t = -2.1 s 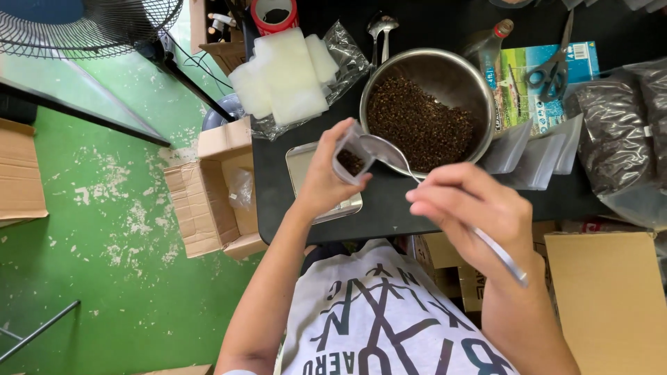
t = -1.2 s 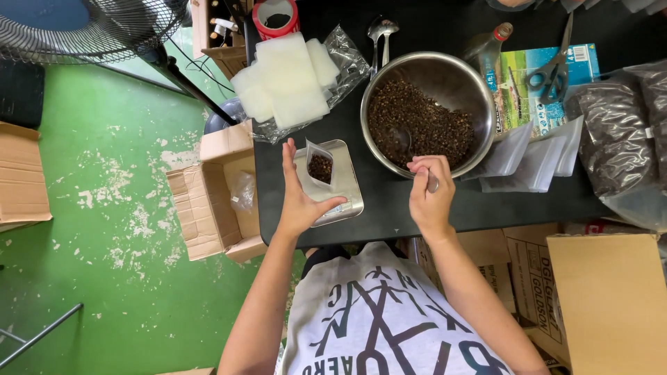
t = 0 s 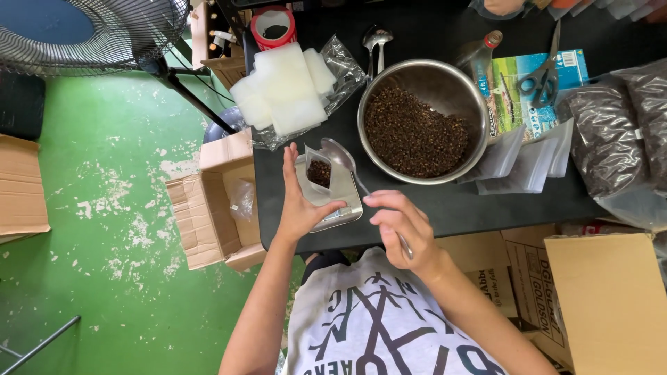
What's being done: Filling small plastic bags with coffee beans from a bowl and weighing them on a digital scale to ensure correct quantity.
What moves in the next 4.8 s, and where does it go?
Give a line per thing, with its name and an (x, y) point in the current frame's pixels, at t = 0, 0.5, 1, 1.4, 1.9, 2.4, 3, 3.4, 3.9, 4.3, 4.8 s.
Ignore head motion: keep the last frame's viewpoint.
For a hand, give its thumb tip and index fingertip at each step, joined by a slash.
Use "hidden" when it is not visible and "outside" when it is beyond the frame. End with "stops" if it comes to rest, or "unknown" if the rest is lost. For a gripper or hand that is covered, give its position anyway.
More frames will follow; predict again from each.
long metal spoon: (365, 192) (408, 169) (426, 170) (431, 170) (372, 194) (420, 169) (416, 173) (415, 173) (425, 172) (427, 169) (413, 128)
small clear plastic pouch: (318, 173) (318, 173) (318, 173) (318, 173) (318, 173) (318, 173) (318, 173) (318, 173) (318, 173) (318, 173) (337, 168)
right hand: (384, 224)/(369, 221) (414, 182)/(406, 187) (440, 182)/(431, 185) (450, 183)/(442, 186) (394, 218)/(381, 220) (418, 182)/(414, 185) (417, 188)/(411, 189) (418, 187)/(412, 189) (431, 184)/(424, 187) (434, 183)/(427, 185) (370, 200)/(379, 142)

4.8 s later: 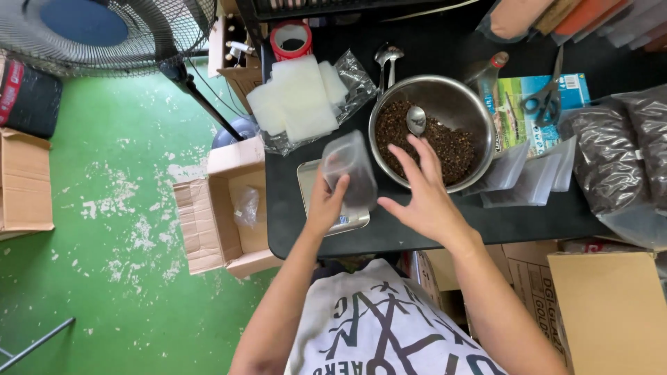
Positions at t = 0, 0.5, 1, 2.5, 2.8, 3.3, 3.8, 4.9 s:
small clear plastic pouch: (349, 172) (378, 224) (420, 211) (631, 258) hidden hidden hidden hidden
bunch of filled plastic pouches: (527, 172) (527, 172) (527, 172) (635, 234) outside hidden hidden hidden
small clear plastic pouch: hidden hidden hidden hidden hidden hidden (301, 99) (388, 118)
left hand: (347, 175)/(334, 152) (374, 201)/(381, 218) (418, 182)/(423, 200) (614, 251)/(582, 246) outside (430, 161)/(438, 158) (313, 137)/(304, 121) (385, 154)/(384, 152)
right hand: (380, 202)/(392, 146) (376, 189)/(375, 197) (440, 188)/(435, 196) (632, 251)/(623, 254) outside (446, 187)/(444, 175) (359, 196)/(354, 186) (396, 146)/(384, 150)

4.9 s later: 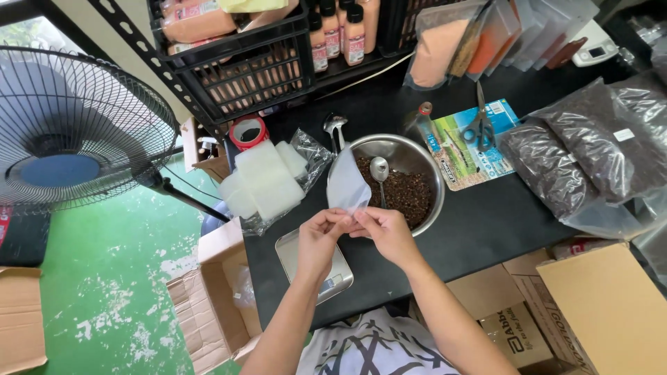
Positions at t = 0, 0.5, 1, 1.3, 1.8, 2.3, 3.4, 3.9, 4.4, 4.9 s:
long metal spoon: (381, 190) (381, 190) (381, 190) (381, 190) (381, 190) (381, 190) (381, 191) (413, 187) (414, 160) (416, 176)
small clear plastic pouch: (347, 184) (370, 199) (399, 195) (389, 198) (385, 201) (361, 202) (361, 266) (355, 242) (350, 245) (351, 254)
left hand: (351, 218)/(349, 217) (362, 217)/(364, 225) (392, 212)/(389, 213) (427, 245)/(410, 209) (345, 200)/(331, 191) (317, 200)/(321, 198) (374, 250)/(362, 219) (353, 218)/(337, 199) (355, 214)/(339, 198) (373, 229)/(350, 206)
right hand: (356, 211)/(347, 217) (365, 213)/(361, 216) (400, 215)/(404, 225) (418, 229)/(410, 222) (409, 230)/(409, 206) (379, 222)/(381, 200) (381, 225)/(391, 217) (409, 188)/(411, 193) (427, 149)/(428, 148) (437, 180)/(430, 173)

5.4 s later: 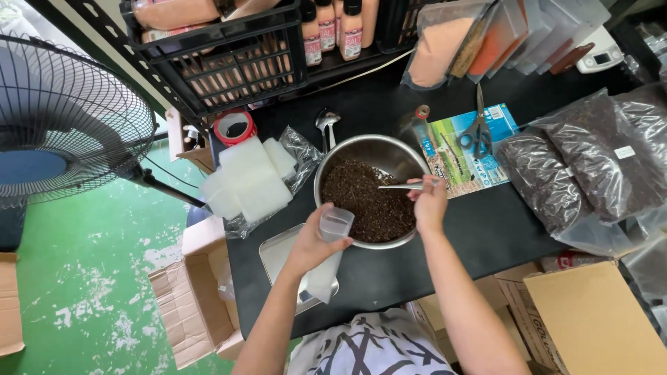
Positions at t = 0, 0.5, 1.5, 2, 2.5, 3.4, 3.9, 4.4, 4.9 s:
long metal spoon: (398, 186) (416, 170) (387, 188) (409, 170) (383, 169) (413, 174) (374, 185) (383, 189) (413, 175)
small clear plastic pouch: (328, 253) (318, 197) (326, 236) (319, 214) (323, 208) (321, 220) (332, 203) (319, 230) (319, 215)
left hand: (354, 237)/(330, 204) (348, 209)/(340, 163) (353, 229)/(325, 189) (342, 215)/(321, 173) (348, 213)/(323, 169) (345, 220)/(320, 177) (359, 214)/(337, 165) (344, 222)/(315, 190) (341, 216)/(321, 174)
right hand: (430, 180)/(425, 177) (465, 157)/(458, 152) (411, 181)/(404, 181) (453, 153)/(447, 151) (414, 158)/(404, 157) (457, 158)/(451, 158) (392, 169)/(387, 169) (407, 182)/(401, 183) (457, 165)/(451, 163)

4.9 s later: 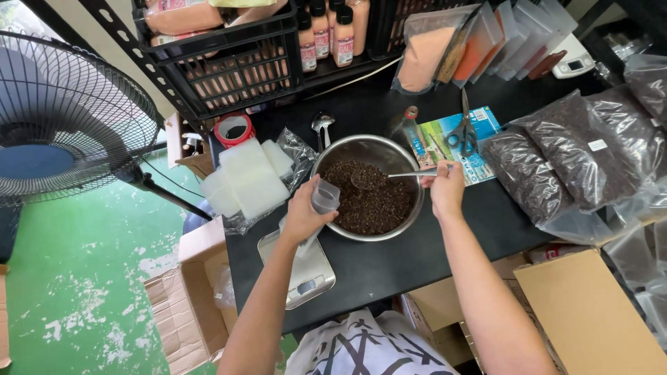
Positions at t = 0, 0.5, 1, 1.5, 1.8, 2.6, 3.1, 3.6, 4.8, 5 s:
long metal spoon: (404, 174) (365, 181) (396, 187) (408, 190) (393, 201) (370, 222) (339, 246) (363, 250) (391, 213) (392, 213)
small clear plastic pouch: (316, 214) (321, 202) (310, 216) (294, 215) (284, 246) (284, 251) (294, 243) (321, 235) (291, 245) (291, 245)
left hand: (337, 213)/(317, 174) (348, 213)/(330, 166) (331, 212)/(302, 176) (308, 211)/(278, 177) (305, 250)/(272, 218) (313, 273)/(249, 238) (319, 255)/(278, 218) (326, 257)/(319, 210) (315, 269)/(258, 224) (314, 270)/(255, 224)
right hand: (445, 164)/(440, 162) (393, 156)/(388, 158) (412, 178)/(406, 178) (445, 192)/(439, 191) (417, 205)/(412, 202) (380, 236)/(375, 241) (385, 260)/(374, 261) (404, 256)/(393, 260) (425, 231)/(419, 230) (424, 231)/(418, 230)

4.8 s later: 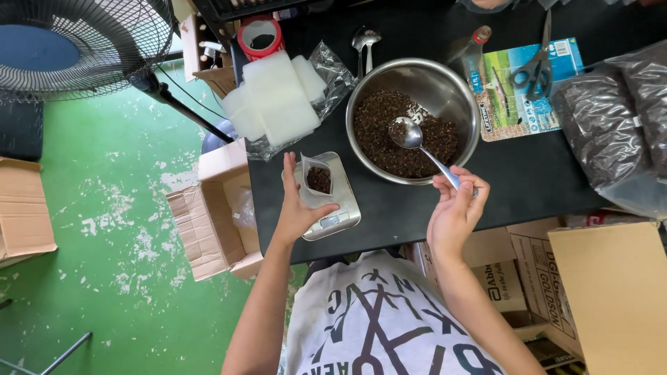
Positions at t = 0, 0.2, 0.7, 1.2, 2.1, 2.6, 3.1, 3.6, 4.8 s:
long metal spoon: (432, 158) (435, 158) (410, 165) (407, 135) stops
small clear plastic pouch: (317, 178) (317, 178) (317, 178) (355, 240) (388, 218) (481, 209) (509, 166) stops
small clear plastic pouch: hidden hidden hidden hidden hidden hidden hidden (279, 105) (328, 133)
left hand: (341, 208)/(283, 153) (339, 209)/(281, 153) (349, 193)/(276, 170) (357, 229)/(368, 221) (372, 183)/(381, 197) (485, 180)/(477, 149) (440, 160)/(449, 161) (291, 139)/(288, 130) (333, 172)/(331, 163)
right hand: (470, 184)/(464, 181) (469, 183)/(463, 181) (407, 193)/(411, 187) (351, 210)/(348, 187) (425, 206)/(420, 213) (506, 219)/(503, 230) (494, 185)/(514, 166) (359, 210)/(353, 203) (324, 155)/(316, 170)

